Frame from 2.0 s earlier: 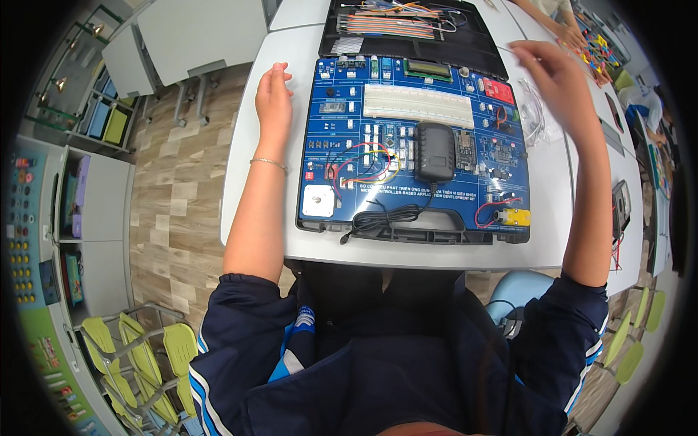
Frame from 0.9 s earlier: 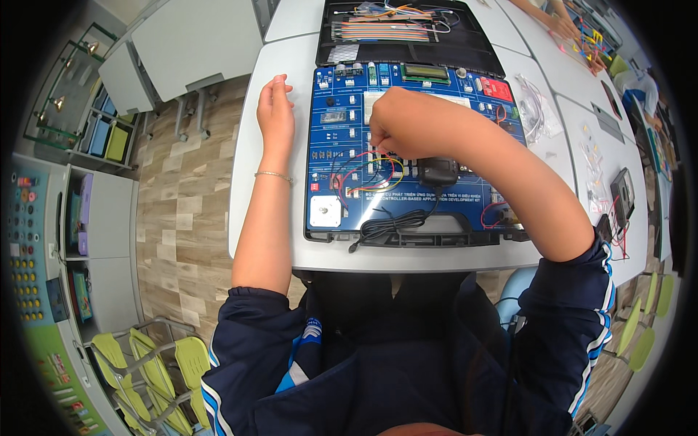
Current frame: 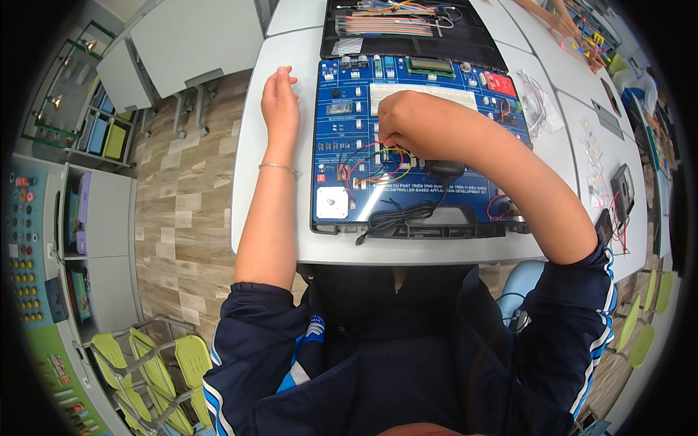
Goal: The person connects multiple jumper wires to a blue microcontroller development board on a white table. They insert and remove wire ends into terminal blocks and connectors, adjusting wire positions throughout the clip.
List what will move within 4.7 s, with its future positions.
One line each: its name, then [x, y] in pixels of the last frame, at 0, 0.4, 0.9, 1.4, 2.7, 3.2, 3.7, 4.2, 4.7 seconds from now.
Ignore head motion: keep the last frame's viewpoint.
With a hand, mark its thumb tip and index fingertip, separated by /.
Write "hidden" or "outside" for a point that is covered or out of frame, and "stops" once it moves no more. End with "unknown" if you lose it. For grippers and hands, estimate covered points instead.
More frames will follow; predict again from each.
right hand: [393, 141]/[390, 141] [399, 141]/[392, 140] [401, 140]/[394, 136] [401, 141]/[396, 136] [394, 129]/[397, 123] [401, 142]/[401, 135] [388, 137]/[379, 129] [396, 144]/[389, 124] [392, 141]/[388, 127]

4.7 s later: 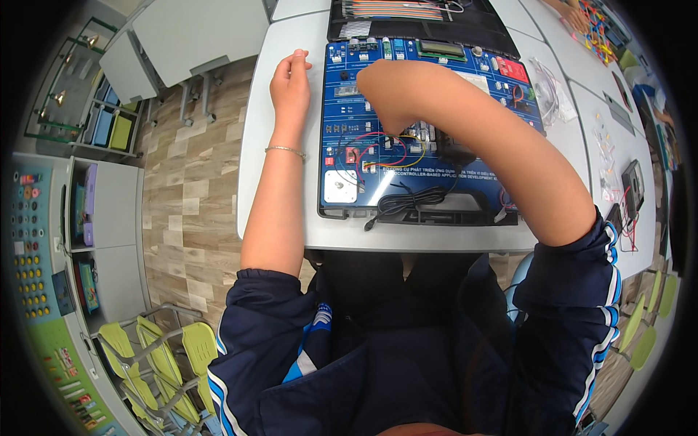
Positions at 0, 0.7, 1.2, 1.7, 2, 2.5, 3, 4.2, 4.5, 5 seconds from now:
wide white ribbon cable: hidden hidden hidden hidden hidden [477, 83] [459, 83] [448, 71] [447, 75] [453, 75]
right hand: [401, 125]/[397, 111] [396, 129]/[402, 115] [396, 113]/[417, 112] [400, 117]/[412, 130] [400, 129]/[407, 126] [533, 82]/[545, 88] [512, 57]/[502, 46] [507, 67]/[503, 55] [497, 88]/[494, 73] [498, 55]/[497, 48]

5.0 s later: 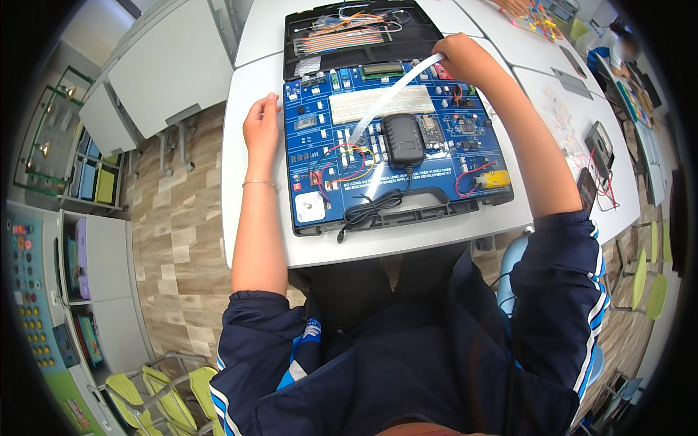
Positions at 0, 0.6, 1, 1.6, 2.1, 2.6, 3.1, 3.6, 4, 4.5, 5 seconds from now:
narrow white ribbon cable: hidden hidden hidden hidden hidden hidden hidden [490, 95] [497, 86] [497, 78] [519, 69]
right hand: [437, 62]/[435, 56] [437, 61]/[442, 60] [437, 61]/[440, 67] [430, 64]/[432, 63] [432, 67]/[435, 66] [434, 68]/[439, 70] [463, 44]/[460, 40] [473, 63]/[474, 58] [492, 43]/[489, 42] [526, 46]/[523, 42] [547, 24]/[539, 17]

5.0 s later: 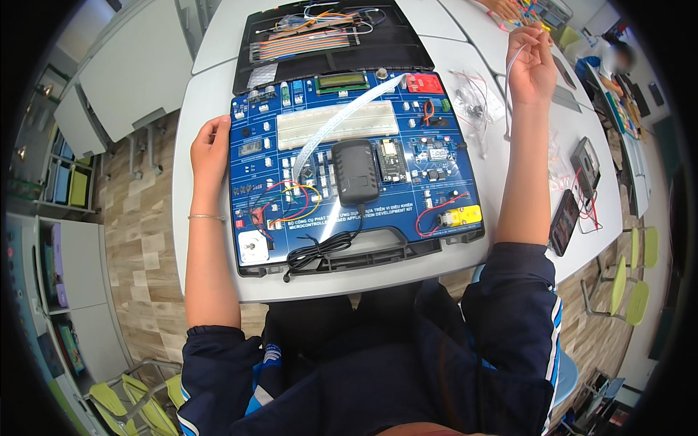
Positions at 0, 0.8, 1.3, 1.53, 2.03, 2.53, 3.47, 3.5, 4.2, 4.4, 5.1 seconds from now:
narrow white ribbon cable: [507, 83] hidden hidden hidden [483, 128] hidden hidden hidden hidden hidden hidden
left hand: [226, 118]/[230, 119] [227, 118]/[231, 118] [227, 118]/[230, 118] [227, 118]/[231, 118] [229, 118]/[233, 119] [233, 117]/[237, 118] [239, 117]/[243, 121] [240, 116]/[244, 121] [242, 114]/[243, 111] stops
right hand: [548, 36]/[539, 27] [446, 100]/[440, 92] [436, 99]/[429, 90] [422, 87]/[419, 81] [418, 69]/[418, 66] [289, 85]/[296, 79] [274, 96]/[270, 91] [273, 95]/[270, 88] [252, 102]/[258, 95] [247, 107]/[252, 99] [247, 107]/[249, 100]

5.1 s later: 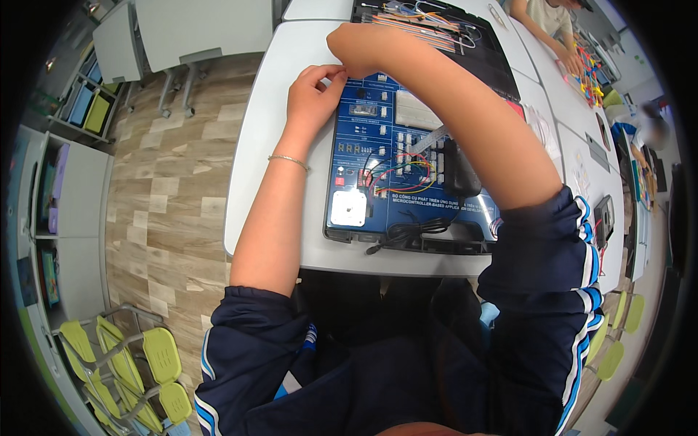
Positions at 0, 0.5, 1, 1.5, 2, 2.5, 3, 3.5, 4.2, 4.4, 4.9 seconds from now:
narrow white ribbon cable: hidden [424, 100] [407, 67] [401, 89] [406, 90] [406, 88] [403, 88] [400, 95] [400, 96] [400, 98] [395, 101]
right hand: [352, 69]/[355, 63] [376, 71]/[383, 67] [429, 101]/[438, 101] [436, 135]/[436, 126] [439, 138]/[435, 128] [435, 131]/[442, 126] [430, 130]/[445, 125] [431, 137]/[432, 128] [436, 137]/[437, 130] stops

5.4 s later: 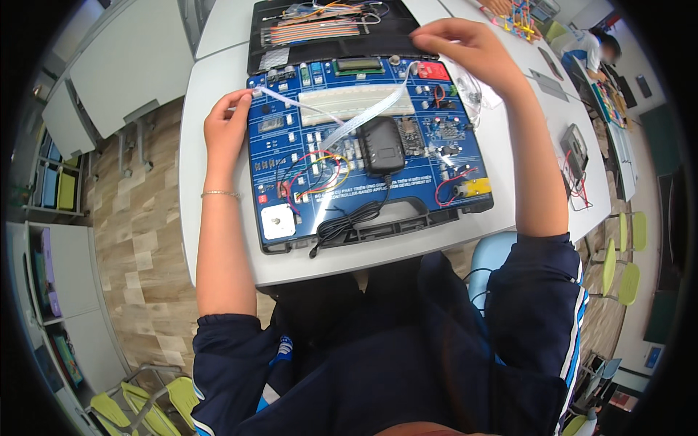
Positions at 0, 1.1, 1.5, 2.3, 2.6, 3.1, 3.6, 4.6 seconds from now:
thin white ribbon cable: hidden [483, 94] [497, 110] [494, 132] [489, 127] [499, 125] hidden hidden
right hand: [420, 48]/[416, 42] [471, 55]/[473, 60] [496, 51]/[488, 49] [517, 85]/[508, 82] [510, 83]/[503, 80] [523, 71]/[512, 66] [307, 116]/[297, 113] [315, 122]/[304, 127]

